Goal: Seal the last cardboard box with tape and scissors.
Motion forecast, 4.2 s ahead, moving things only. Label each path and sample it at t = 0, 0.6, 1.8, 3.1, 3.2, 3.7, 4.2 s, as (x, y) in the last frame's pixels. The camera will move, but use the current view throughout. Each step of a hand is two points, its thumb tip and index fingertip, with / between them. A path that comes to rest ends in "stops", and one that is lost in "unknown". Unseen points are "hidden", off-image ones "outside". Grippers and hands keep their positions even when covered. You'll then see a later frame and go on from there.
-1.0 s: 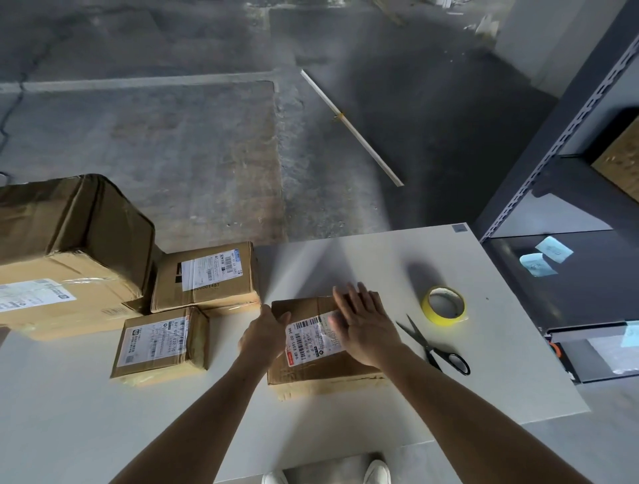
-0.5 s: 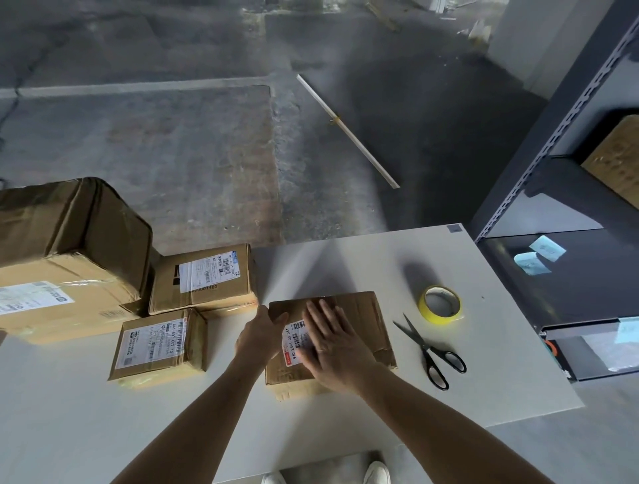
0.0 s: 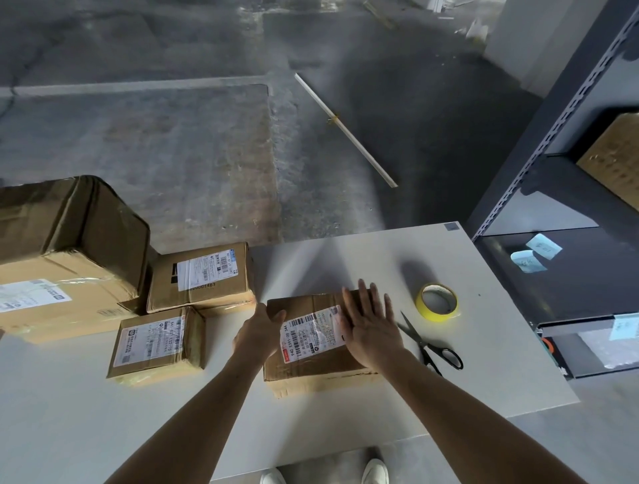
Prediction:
flat cardboard box with a red-marked white shipping label: (326, 339) (320, 331) (315, 326) (306, 290) (298, 285) (234, 254) (198, 253)
left hand: (283, 311)/(272, 313) (277, 288)/(255, 302) (279, 305)/(256, 313) (274, 313)/(261, 297) (266, 305)/(250, 288) (185, 265)/(167, 270) (164, 263)/(141, 251)
right hand: (339, 312)/(348, 283) (355, 290)/(370, 292) (348, 297)/(367, 303) (369, 262)/(345, 277) (359, 258)/(335, 270) (288, 259)/(295, 244) (251, 256)/(247, 239)

